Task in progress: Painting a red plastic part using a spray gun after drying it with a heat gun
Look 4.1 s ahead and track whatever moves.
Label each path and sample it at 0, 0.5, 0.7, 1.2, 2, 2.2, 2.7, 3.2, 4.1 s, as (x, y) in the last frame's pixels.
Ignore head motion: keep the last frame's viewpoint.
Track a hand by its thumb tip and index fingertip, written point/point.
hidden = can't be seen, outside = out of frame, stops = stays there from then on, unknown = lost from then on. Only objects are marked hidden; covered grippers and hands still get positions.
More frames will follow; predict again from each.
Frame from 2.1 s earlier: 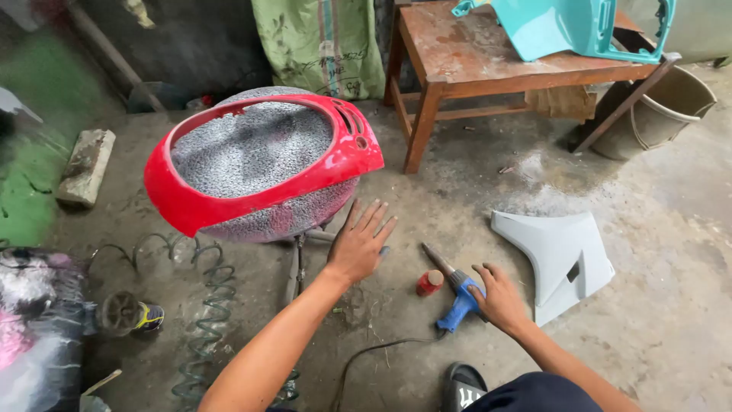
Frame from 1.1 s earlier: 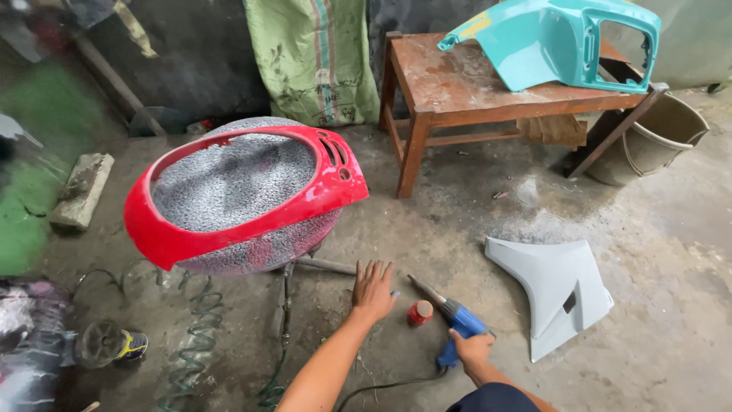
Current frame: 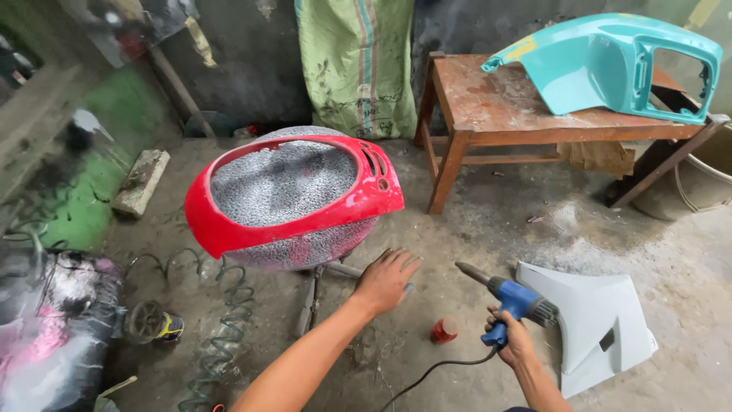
blue heat gun: (515, 300) (529, 265) (530, 260) (501, 214) (452, 202) (442, 201) (491, 223) (510, 217) (526, 189)
left hand: (408, 285)/(419, 259) (338, 247)/(333, 207) (338, 244)/(312, 201) (326, 252)/(304, 205) (319, 247)/(297, 202) (320, 248)/(298, 203) (337, 251)/(318, 204) (378, 256)/(371, 207) (393, 217)/(388, 175)
right hand: (497, 313)/(491, 307) (507, 288)/(500, 271) (501, 295)/(497, 275) (498, 245)/(496, 230) (452, 238)/(467, 221) (442, 243)/(464, 225) (493, 262)/(507, 240) (507, 251)/(522, 253) (519, 219)/(521, 223)

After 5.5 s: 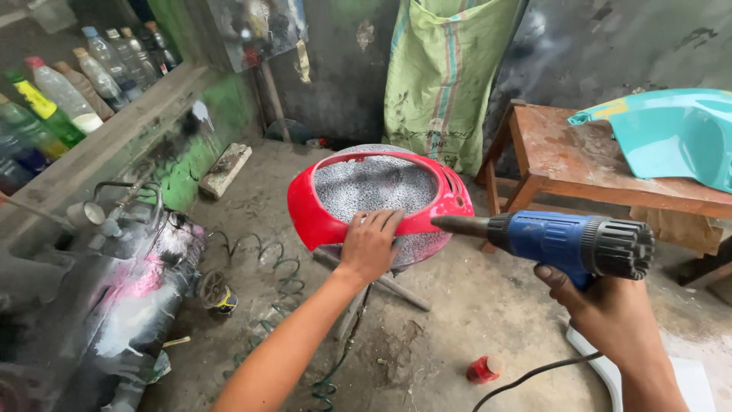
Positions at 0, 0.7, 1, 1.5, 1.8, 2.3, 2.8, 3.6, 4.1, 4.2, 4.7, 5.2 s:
blue heat gun: (552, 240) (521, 244) (533, 240) (545, 248) (539, 256) (539, 258) (538, 263) (558, 228) (565, 199) (565, 201) (553, 246) (553, 263)
left hand: (397, 244)/(400, 208) (373, 241)/(361, 220) (391, 241)/(378, 225) (384, 249)/(367, 205) (381, 271)/(387, 224) (376, 272)/(391, 253) (384, 274)/(375, 226) (412, 261)/(409, 222) (423, 238)/(425, 202) (414, 241)/(421, 206) (375, 263)/(373, 209) (394, 270)/(383, 211)
right hand: (545, 276)/(559, 251) (518, 280)/(529, 249) (528, 279)/(541, 250) (542, 287)/(553, 261) (537, 297)/(555, 265) (536, 300)/(556, 271) (537, 304)/(557, 276) (551, 262)/(567, 257) (554, 226)/(561, 234) (557, 228)/(564, 240) (550, 285)/(560, 266) (553, 307)/(576, 282)

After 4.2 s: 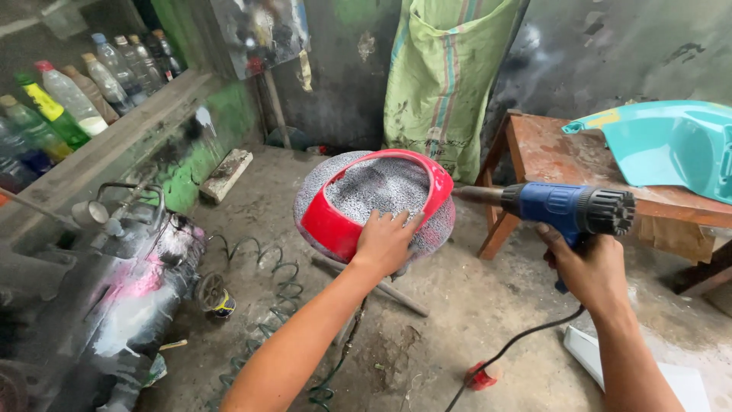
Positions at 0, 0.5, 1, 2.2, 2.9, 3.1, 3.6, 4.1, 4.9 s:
blue heat gun: (554, 206) (542, 249) (542, 265) (575, 260) (559, 266) (555, 266) (571, 257) (572, 259) (528, 264)
left hand: (410, 245)/(417, 211) (372, 266)/(370, 213) (391, 273)/(379, 215) (414, 276)/(425, 247) (377, 266)/(366, 212) (388, 264)/(371, 215) (411, 258)/(406, 212) (410, 234)/(406, 207) (387, 216)/(379, 197)
right hand: (547, 232)/(554, 243) (540, 286)/(550, 268) (543, 307)/(565, 283) (574, 301)/(589, 282) (561, 310)/(579, 286) (556, 311)/(579, 278) (568, 298)/(590, 272) (570, 299)/(590, 276) (528, 310)/(543, 284)

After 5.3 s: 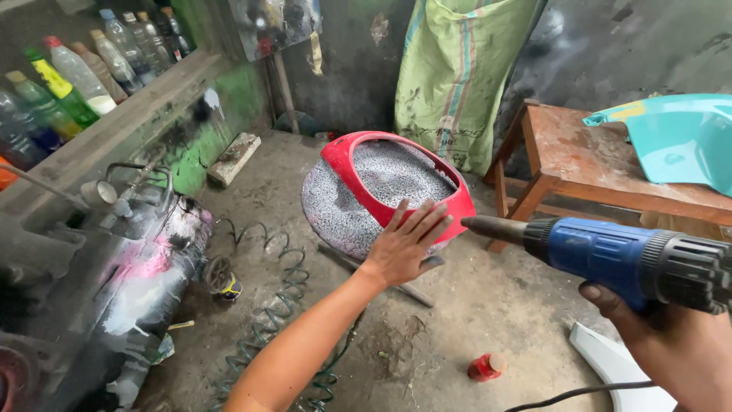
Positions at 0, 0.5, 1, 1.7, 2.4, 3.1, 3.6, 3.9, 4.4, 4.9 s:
blue heat gun: (598, 253) (603, 257) (609, 250) (582, 256) (554, 234) (506, 222) (481, 226) (465, 224) (493, 219) (529, 209)
red plastic part: (391, 211) (394, 213) (394, 212) (389, 206) (385, 200) (380, 202) (372, 209) stops
left hand: (444, 260)/(449, 215) (413, 225)/(395, 183) (434, 255)/(425, 204) (407, 224)/(386, 178) (374, 213)/(352, 175) (371, 224)/(350, 186) (343, 214)/(319, 184) (328, 205)/(303, 186) (360, 214)/(329, 182) (396, 232)/(379, 190)
right hand: (594, 293)/(616, 274) (593, 299)/(612, 284) (602, 286)/(619, 273) (577, 298)/(600, 271) (548, 270)/(571, 246) (503, 254)/(512, 237) (481, 262)/(496, 228) (466, 261)/(481, 230) (493, 251)/(508, 225) (526, 240)/(543, 234)

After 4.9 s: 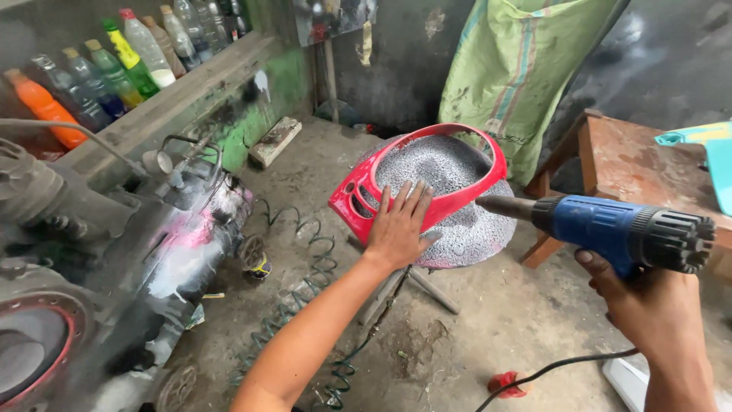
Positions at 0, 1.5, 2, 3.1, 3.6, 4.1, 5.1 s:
blue heat gun: (597, 227) (515, 220) (535, 238) (636, 244) (663, 241) (579, 272) (490, 318)
left hand: (440, 233)/(428, 188) (364, 194)/(352, 176) (387, 220)/(365, 189) (436, 231)/(420, 194) (436, 261)/(431, 198) (440, 255)/(433, 208) (440, 270)/(437, 231)
right hand: (590, 259)/(610, 256) (514, 254)/(530, 246) (539, 277)/(550, 254) (620, 276)/(618, 281) (642, 267)/(636, 258) (560, 274)/(584, 254) (472, 325)/(489, 307)

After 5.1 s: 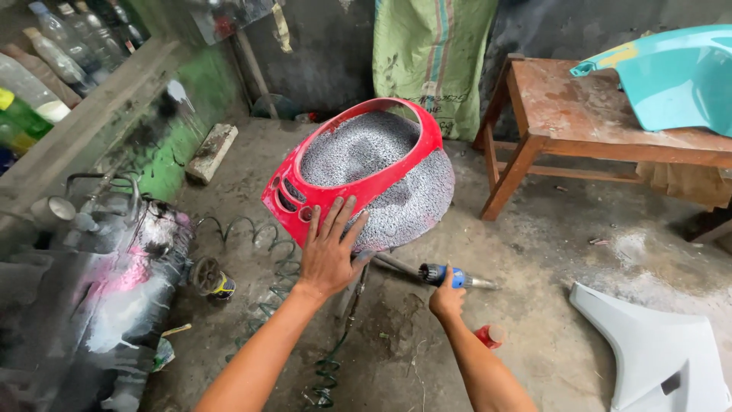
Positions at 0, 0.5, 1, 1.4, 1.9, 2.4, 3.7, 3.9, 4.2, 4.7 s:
blue heat gun: (451, 278) (446, 301) stops
metal spray gun: (359, 259) (359, 259) (359, 259) (364, 261) (368, 263) (407, 270) (383, 283) (381, 289) (373, 288) (364, 283)
round metal spray cup lid: hidden hidden hidden hidden hidden (456, 251) (412, 241) (411, 249) (405, 249) (420, 217)
left hand: (377, 250)/(367, 212) (349, 251)/(335, 210) (271, 243)/(253, 220) (305, 236)/(283, 205) (312, 234)/(289, 203) (344, 242)/(324, 204) (417, 271)/(406, 234) (422, 272)/(411, 235) (414, 279)/(408, 241) (405, 279)/(400, 240)
right hand: (439, 288)/(451, 266) (449, 304)/(456, 290) (363, 286)/(377, 267) (363, 262)/(371, 262) (371, 267)/(379, 264) (396, 290)/(404, 283) (440, 260)/(436, 247) (403, 276)/(418, 234) (400, 262)/(416, 233) (420, 211)/(409, 201)

